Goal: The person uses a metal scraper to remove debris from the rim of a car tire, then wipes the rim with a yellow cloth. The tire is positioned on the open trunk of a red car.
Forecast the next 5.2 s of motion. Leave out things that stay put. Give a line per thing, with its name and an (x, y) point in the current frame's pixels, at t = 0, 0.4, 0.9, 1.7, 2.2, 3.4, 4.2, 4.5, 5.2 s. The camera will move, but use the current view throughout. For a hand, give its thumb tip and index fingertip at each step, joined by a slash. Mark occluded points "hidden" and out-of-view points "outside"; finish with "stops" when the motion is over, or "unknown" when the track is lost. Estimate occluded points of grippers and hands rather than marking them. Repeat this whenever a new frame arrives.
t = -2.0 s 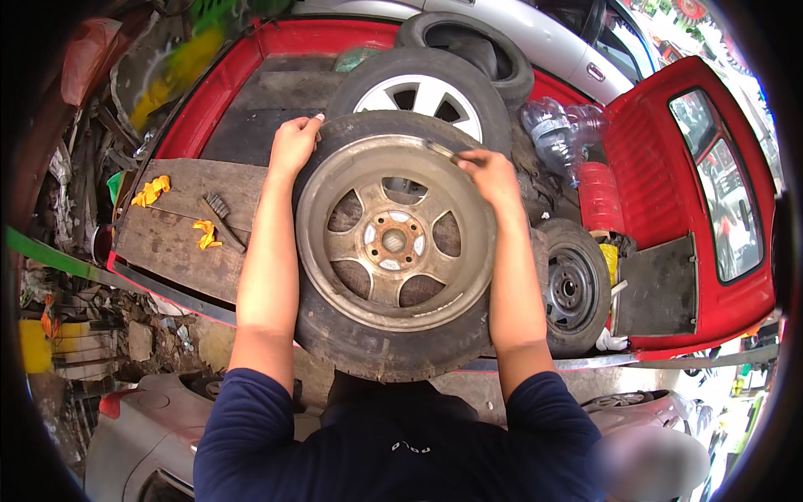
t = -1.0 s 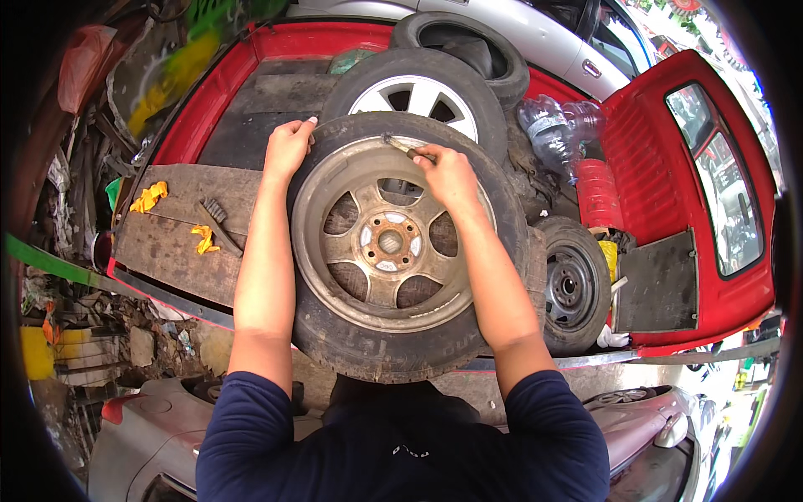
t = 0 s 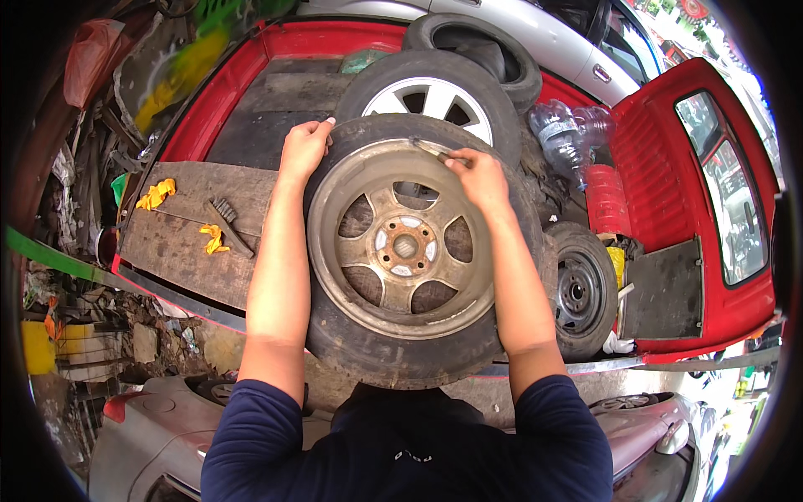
small metal wire brush (scraper): (438, 152) (441, 154) (455, 157) (471, 163) (448, 155) (456, 156) (465, 160) (449, 155) (446, 154)
left hand: (331, 120)/(329, 142) (337, 119)/(335, 141) (339, 117)/(338, 139) (359, 116)/(351, 135) (361, 118)/(353, 138) (354, 117)/(348, 138) stops
right hand: (450, 164)/(454, 156) (453, 168)/(457, 160) (467, 171)/(471, 163) (478, 171)/(484, 164) (469, 170)/(475, 160) (468, 170)/(475, 160) (476, 172)/(487, 164) (460, 174)/(470, 158) (460, 172)/(475, 164)

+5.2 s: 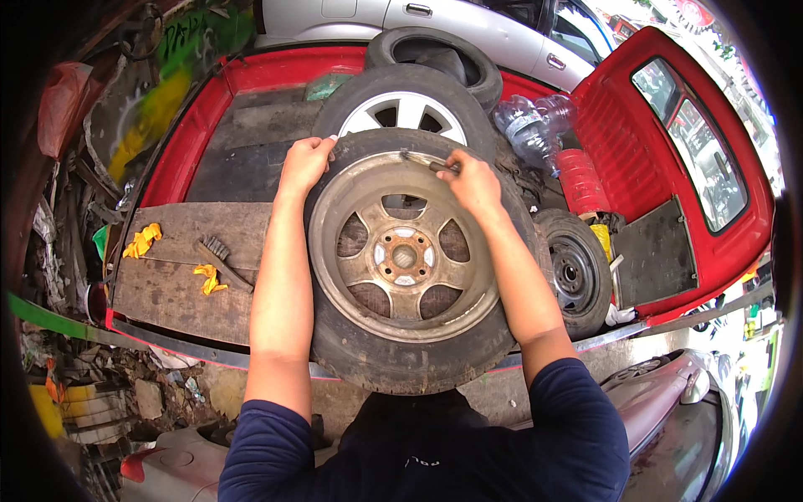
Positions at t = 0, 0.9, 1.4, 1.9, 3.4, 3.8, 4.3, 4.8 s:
left hand: (333, 138)/(329, 158) (328, 135)/(327, 156) (325, 136)/(323, 155) (330, 134)/(327, 156) (318, 132)/(316, 153) stops
right hand: (444, 177)/(457, 167) (434, 175)/(444, 165) (429, 173)/(439, 164) (426, 176)/(435, 168) (425, 169)/(436, 170) (424, 174)/(435, 173) (427, 171)/(439, 172) (430, 170)/(439, 169)

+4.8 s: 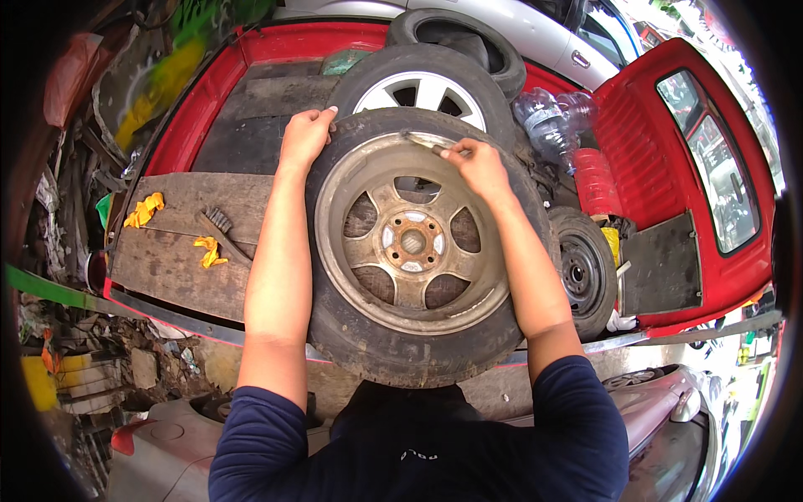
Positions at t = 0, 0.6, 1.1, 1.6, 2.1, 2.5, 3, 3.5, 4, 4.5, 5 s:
small metal wire brush (scraper): (432, 146) (432, 145) (414, 150) (417, 156) (382, 184) (396, 170) (392, 178) (383, 187) (398, 169) (447, 144) (446, 147)
right hand: (447, 155)/(456, 154) (444, 154)/(454, 153) (428, 160)/(436, 157) (423, 167)/(435, 166) (400, 189)/(410, 182) (413, 177)/(425, 173) (404, 182)/(416, 179) (399, 186)/(409, 180) (408, 178)/(418, 175) (457, 152)/(470, 156) (463, 163)/(471, 148)

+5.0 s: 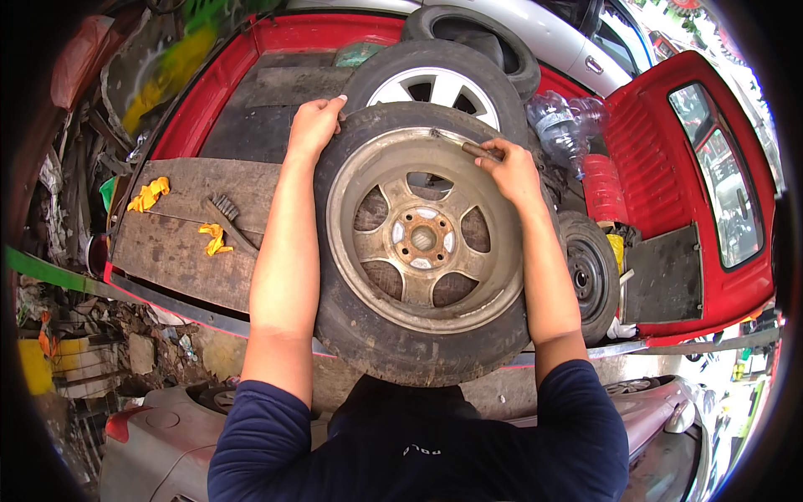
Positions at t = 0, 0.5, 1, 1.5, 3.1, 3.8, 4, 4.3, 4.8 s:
small metal wire brush (scraper): (460, 144) (443, 143) (429, 139) (446, 139) (444, 147) (438, 147) (420, 151) (425, 150) (431, 151)
left hand: (343, 98)/(340, 119) (344, 99)/(342, 121) (331, 97)/(328, 118) (289, 92)/(293, 113) (320, 103)/(316, 125) stops
right hand: (477, 162)/(486, 148) (458, 159)/(463, 144) (456, 152)/(459, 138) (458, 153)/(462, 141) (452, 159)/(457, 149) (443, 164)/(447, 155) (440, 168)/(442, 159) (438, 169)/(440, 162) (445, 164)/(444, 161)

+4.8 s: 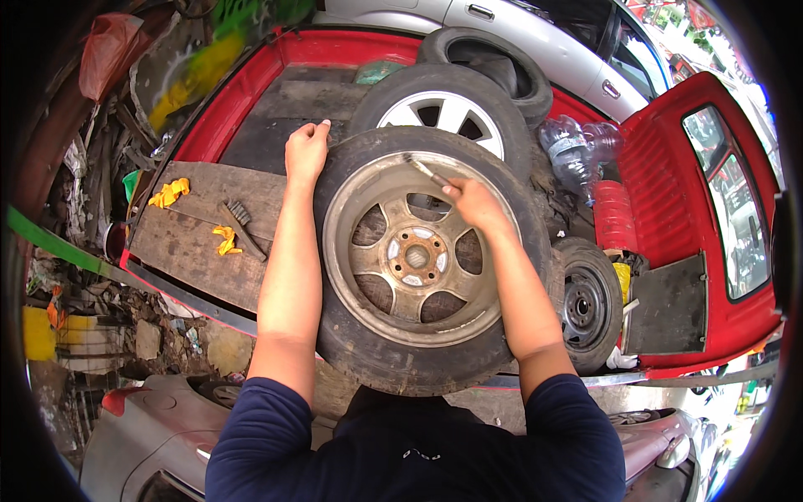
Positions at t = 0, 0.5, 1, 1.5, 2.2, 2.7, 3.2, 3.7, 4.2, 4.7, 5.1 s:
small metal wire brush (scraper): (432, 173) (441, 172) (422, 171) (433, 169) (430, 170) (413, 174) (425, 171) (419, 175) (419, 169) (405, 175) (412, 171)
right hand: (444, 187)/(445, 184) (453, 182)/(453, 178) (441, 180)/(438, 173) (443, 175)/(440, 169) (440, 176)/(435, 167) (433, 177)/(427, 173) (435, 175)/(428, 172) (435, 176)/(430, 174) (430, 179)/(429, 172) (423, 179)/(423, 174) (430, 177)/(429, 172)

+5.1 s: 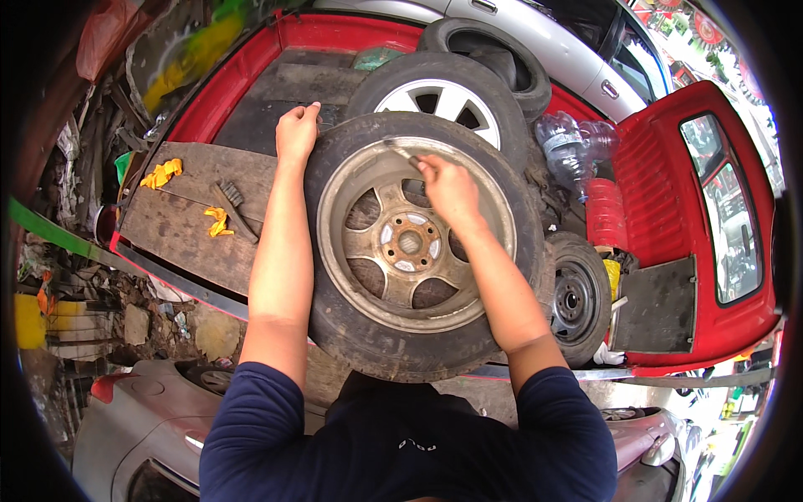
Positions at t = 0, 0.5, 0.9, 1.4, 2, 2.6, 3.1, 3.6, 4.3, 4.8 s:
small metal wire brush (scraper): (409, 157) (419, 154) (416, 154) (410, 157) (420, 159) (436, 157) (430, 160) (446, 160) (454, 160) (445, 158)
left hand: (317, 104)/(318, 122) (319, 104)/(320, 121) (323, 104)/(322, 122) (323, 104)/(323, 122) (327, 103)/(325, 124) (333, 102)/(333, 121) (355, 104)/(353, 122) (365, 104)/(360, 123) (360, 106)/(350, 124) (359, 105)/(351, 125)
right hand: (427, 163)/(425, 158) (426, 163)/(425, 158) (424, 166)/(422, 161) (425, 165)/(427, 160) (435, 166)/(438, 163) (445, 162)/(447, 160) (450, 168)/(453, 165) (463, 167)/(466, 166) (462, 165)/(460, 159) (447, 175)/(453, 160)

